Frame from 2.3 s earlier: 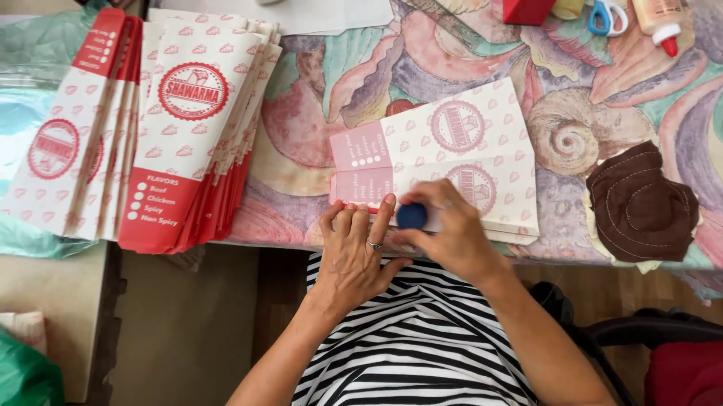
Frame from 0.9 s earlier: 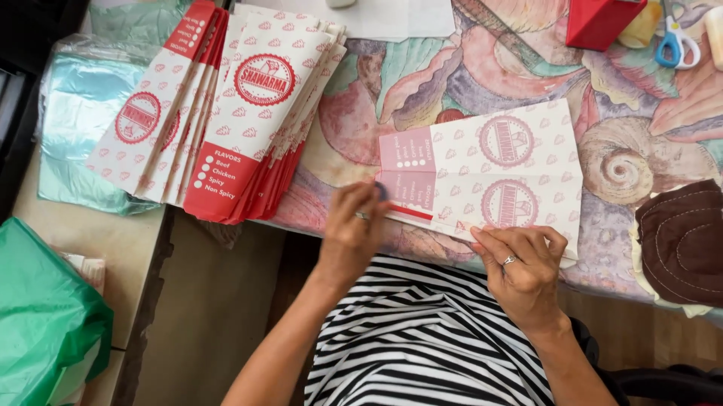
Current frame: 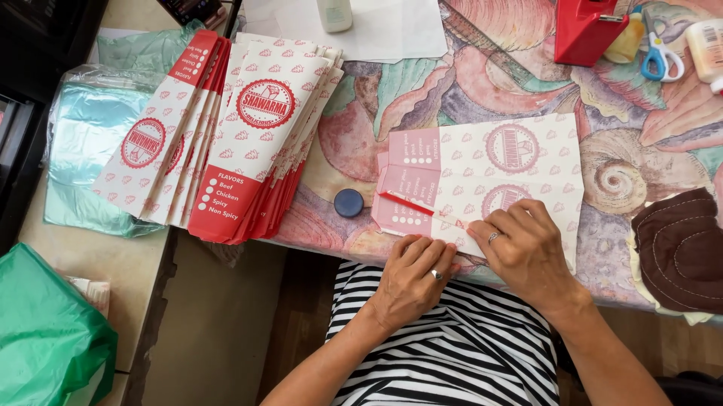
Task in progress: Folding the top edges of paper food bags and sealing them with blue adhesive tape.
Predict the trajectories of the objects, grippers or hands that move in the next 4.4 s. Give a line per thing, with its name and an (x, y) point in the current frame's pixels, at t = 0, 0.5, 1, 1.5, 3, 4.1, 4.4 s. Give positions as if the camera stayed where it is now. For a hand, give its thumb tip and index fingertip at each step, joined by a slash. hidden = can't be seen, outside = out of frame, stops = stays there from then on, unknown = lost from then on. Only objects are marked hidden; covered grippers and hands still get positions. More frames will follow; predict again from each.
round blue cap: (348, 203) (348, 203) (348, 203) (348, 203) (348, 203) (343, 197) (449, 195)
red and white shawarma paper bag: (480, 186) (482, 187) (484, 201) (483, 211) (489, 216) (485, 217) (481, 214)
left hand: (460, 261)/(458, 245) (479, 258)/(462, 219) (479, 255)/(463, 216) (432, 233)/(440, 221) (423, 214)/(428, 213) (466, 255)/(459, 226) (472, 290)/(478, 238)
right hand: (470, 223)/(482, 233) (485, 124)/(478, 121) (487, 181)/(497, 192) (462, 219)/(463, 221) (525, 250)/(529, 242) (332, 221)/(341, 212) (442, 203)/(435, 190)

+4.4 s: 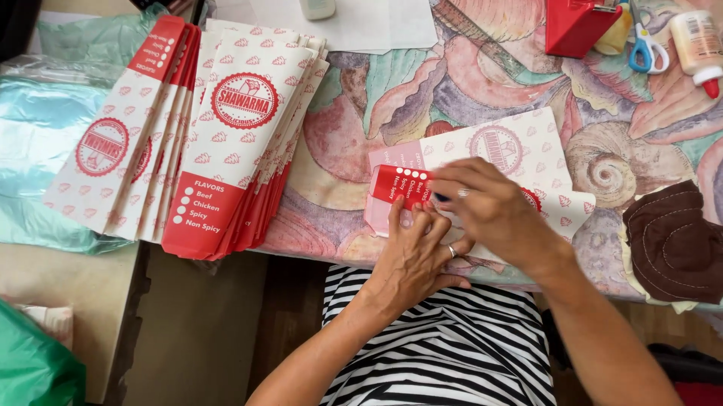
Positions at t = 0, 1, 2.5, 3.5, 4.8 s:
round blue cap: (442, 194) (470, 180) (417, 174) (600, 195) (615, 194)
red and white shawarma paper bag: (474, 212) (474, 215) (480, 215) (412, 86) (225, 136)
red and white shawarma paper bag: (480, 149) (480, 149) (480, 149) (480, 149) (474, 191)
left hand: (467, 290)/(472, 237) (474, 287)/(482, 225) (468, 288)/(474, 231) (348, 131)/(353, 92) (382, 243)/(376, 183)
right hand: (438, 204)/(430, 191) (462, 194)/(457, 175) (409, 186)/(405, 172) (597, 198)/(591, 182) (534, 278)/(557, 227)

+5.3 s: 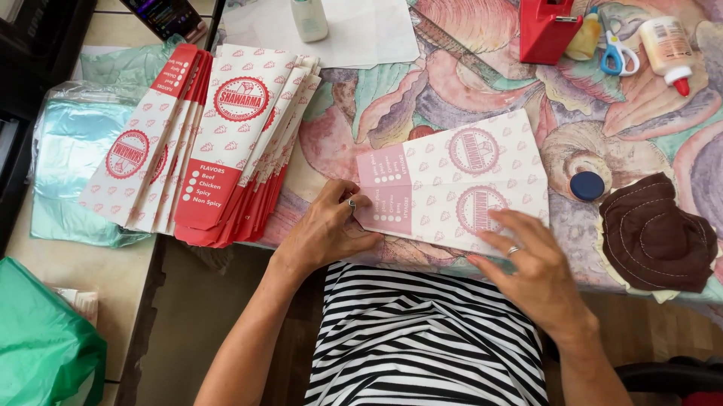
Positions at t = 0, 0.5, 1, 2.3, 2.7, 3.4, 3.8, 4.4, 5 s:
left hand: (375, 234)/(365, 205) (378, 233)/(365, 203) (375, 233)/(365, 205) (382, 235)/(366, 207) (379, 219)/(363, 209) (385, 236)/(366, 205) (382, 222)/(363, 207) (382, 225)/(365, 206) (382, 228)/(372, 202)
right hand: (475, 260)/(478, 234) (466, 255)/(473, 242) (466, 253)/(471, 242) (464, 250)/(472, 240) (460, 248)/(472, 239) (461, 247)/(469, 238) (464, 239)/(471, 238) (435, 244)/(441, 233) (437, 239)/(442, 235)

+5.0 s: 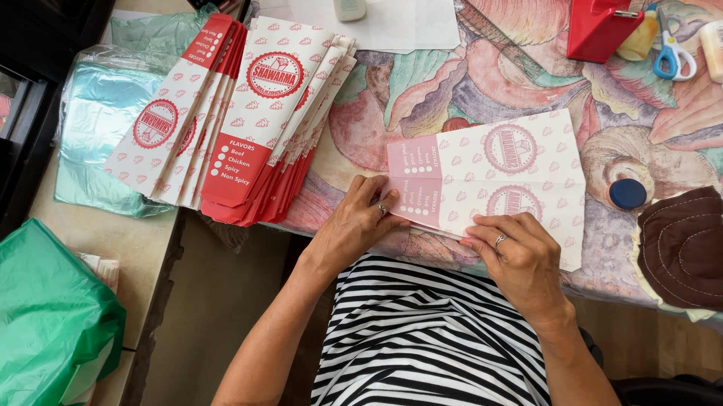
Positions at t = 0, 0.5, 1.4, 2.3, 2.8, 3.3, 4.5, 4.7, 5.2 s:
left hand: (407, 221)/(399, 193) (407, 224)/(399, 193) (407, 215)/(400, 192) (402, 212)/(397, 211) (402, 203)/(392, 205) (401, 203)/(387, 202) (449, 283)/(460, 224) (446, 287)/(473, 226) (437, 286)/(481, 227)
right hand: (464, 237)/(469, 233) (466, 233)/(471, 232) (446, 230)/(451, 227) (445, 229)/(449, 229) (449, 218)/(452, 217) (454, 224)/(454, 217) (488, 235)/(491, 230) (500, 242)/(510, 241) (515, 242)/(519, 233)

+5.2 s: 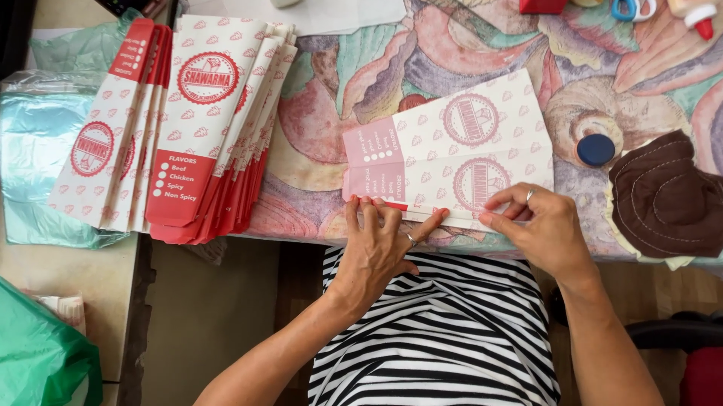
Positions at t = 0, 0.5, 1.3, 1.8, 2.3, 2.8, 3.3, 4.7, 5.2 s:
round blue cap: (595, 149) (595, 149) (596, 150) (518, 222) (547, 229) (399, 211) (392, 201) (324, 192) (317, 190)
left hand: (414, 272)/(445, 209) (418, 271)/(447, 208) (420, 268)/(449, 207) (414, 268)/(443, 209) (414, 266)/(442, 208) (419, 247)/(384, 188) (419, 248)/(404, 199) (328, 197)/(325, 178) (432, 241)/(429, 226)
right hand: (483, 218)/(486, 208) (509, 223)/(523, 220) (570, 162)/(593, 149) (504, 233)/(508, 220) (530, 236)/(537, 220) (383, 220)/(393, 194) (390, 212)/(394, 172) (446, 220)/(446, 214) (445, 214)/(449, 216)

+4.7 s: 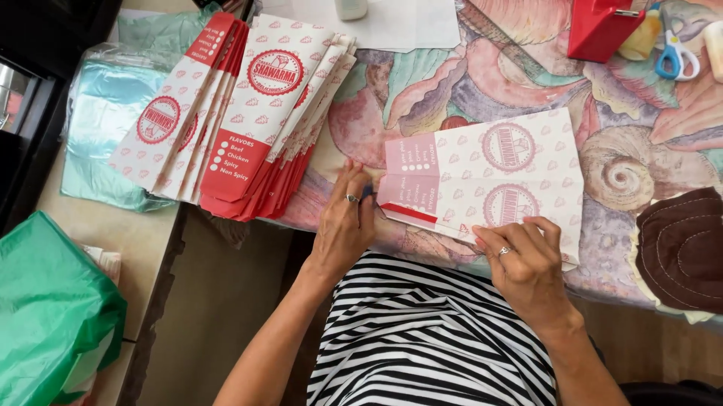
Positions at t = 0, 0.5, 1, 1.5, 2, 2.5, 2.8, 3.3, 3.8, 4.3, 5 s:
red and white shawarma paper bag: (485, 184) (485, 182) (482, 180) (486, 184) (486, 201) (485, 204) (488, 205) (489, 206) (486, 207) (486, 207) (497, 210)
left hand: (370, 196)/(371, 179) (462, 255)/(462, 239) (478, 252)/(468, 213) (478, 252)/(466, 215) (476, 249)/(465, 220) (421, 202)/(419, 209) (417, 200)/(422, 206) (421, 204)/(438, 202) (432, 216)/(433, 217) (448, 234)/(466, 209) (472, 266)/(472, 225)
right hand: (479, 237)/(479, 231) (479, 231)/(482, 233) (483, 187)/(488, 194) (495, 120)/(502, 121) (471, 218)/(475, 219) (480, 225)/(480, 225) (529, 240)/(527, 237) (532, 234)/(530, 229) (558, 251)/(558, 249) (531, 262)/(535, 249) (396, 195)/(388, 186)

